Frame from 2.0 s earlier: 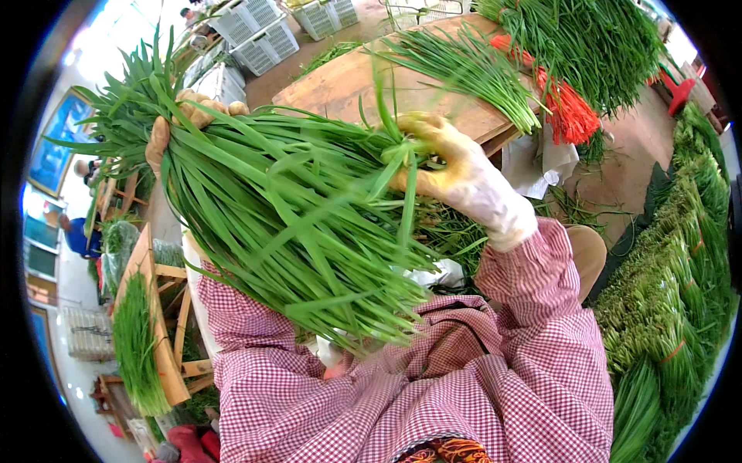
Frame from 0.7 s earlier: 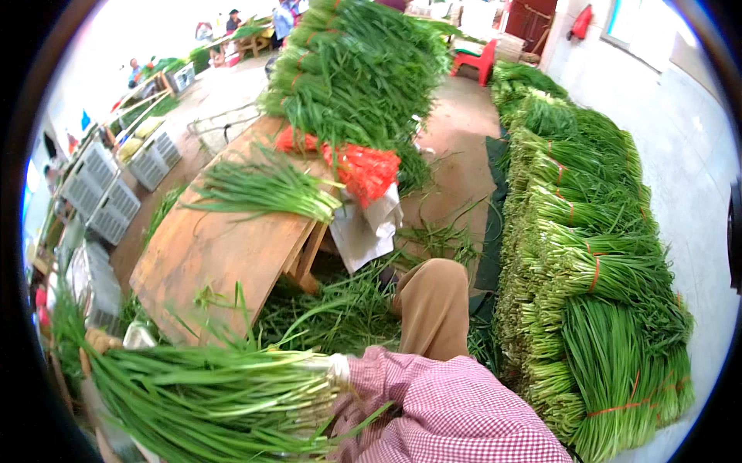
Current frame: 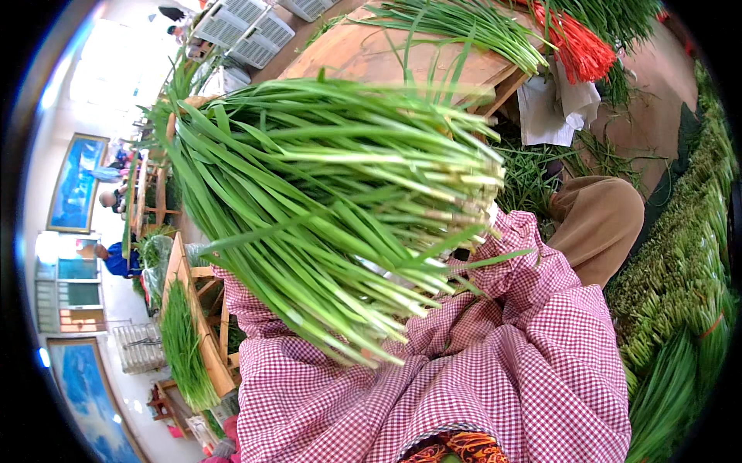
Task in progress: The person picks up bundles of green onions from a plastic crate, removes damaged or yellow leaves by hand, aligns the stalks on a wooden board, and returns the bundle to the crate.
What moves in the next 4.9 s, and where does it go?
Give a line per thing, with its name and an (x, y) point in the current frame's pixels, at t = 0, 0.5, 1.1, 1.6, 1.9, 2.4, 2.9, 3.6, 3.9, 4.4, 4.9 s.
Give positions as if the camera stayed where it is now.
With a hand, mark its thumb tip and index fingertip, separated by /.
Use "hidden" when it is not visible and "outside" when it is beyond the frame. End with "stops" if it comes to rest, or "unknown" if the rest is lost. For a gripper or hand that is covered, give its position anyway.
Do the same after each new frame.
large bunch of green onions: (313, 197) (309, 205) (236, 204) (245, 208) (242, 208) (260, 209) (263, 201) (296, 202) (221, 183) (203, 177) (222, 153)
left hand: (160, 129)/(176, 115) (155, 135)/(177, 118) (102, 187)/(129, 157) (123, 183)/(132, 154) (97, 212)/(97, 210) (101, 166)/(116, 144) (108, 158)/(120, 146) (132, 138)/(152, 123) (99, 161)/(118, 143) (73, 155)/(89, 135) (105, 111)/(129, 89)
right hand: (464, 147)/(437, 169) (511, 167)/(465, 215) (398, 177)/(389, 164) (374, 186)/(348, 170) (386, 197)/(353, 163) (398, 204)/(359, 163) (413, 179)/(390, 176) (478, 186)/(455, 198) (514, 217)/(524, 211) (356, 178)/(351, 162) (341, 144)/(320, 100)

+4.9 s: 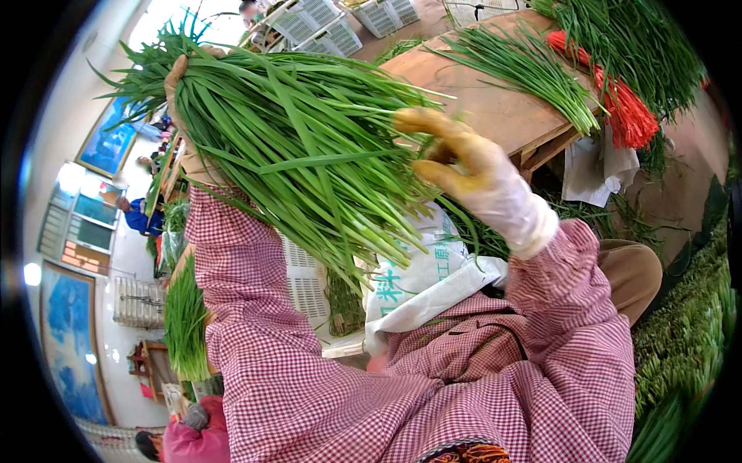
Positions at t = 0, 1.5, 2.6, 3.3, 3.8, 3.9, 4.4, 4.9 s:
large bunch of green onions: (290, 145) (308, 159) (232, 117) (366, 25) (571, 41) (597, 56) (571, 66) (489, 97)
left hand: (180, 65)/(212, 52) (161, 53)/(144, 65) (146, 54)/(166, 42) outside (635, 6)/outside (666, 45)/outside (586, 57)/(564, 22) (492, 65)/(494, 39)
right hand: (417, 166)/(406, 121) (512, 29)/(466, 22) (517, 261)/(520, 252) (362, 81)/outside (521, 32)/outside (558, 38)/outside (574, 74)/(540, 44) (474, 76)/(450, 68)

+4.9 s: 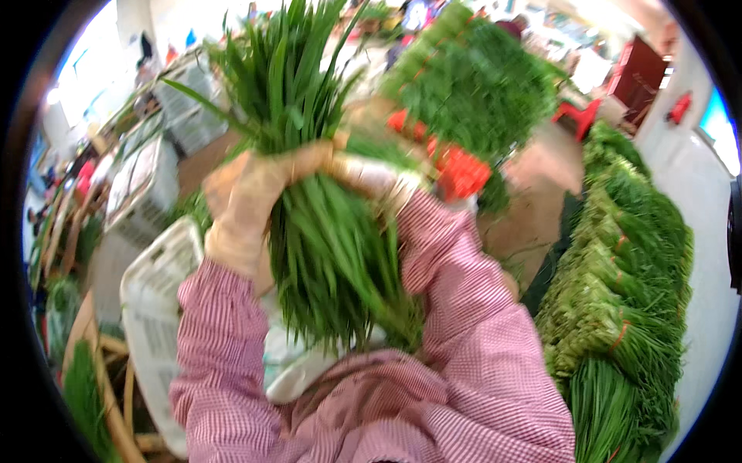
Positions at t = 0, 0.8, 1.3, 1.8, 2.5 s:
large bunch of green onions: (311, 185) (236, 305) (230, 257) (241, 260) (237, 281)
left hand: (307, 163)/(314, 141) (162, 308)/(169, 305) (152, 250)/(156, 244) (186, 276)/(171, 261) (173, 295)/(172, 285)
right hand: (302, 170)/(286, 164) (330, 297)/(319, 302) (327, 203)/(321, 206) (346, 258)/(345, 255) (360, 259)/(361, 261)

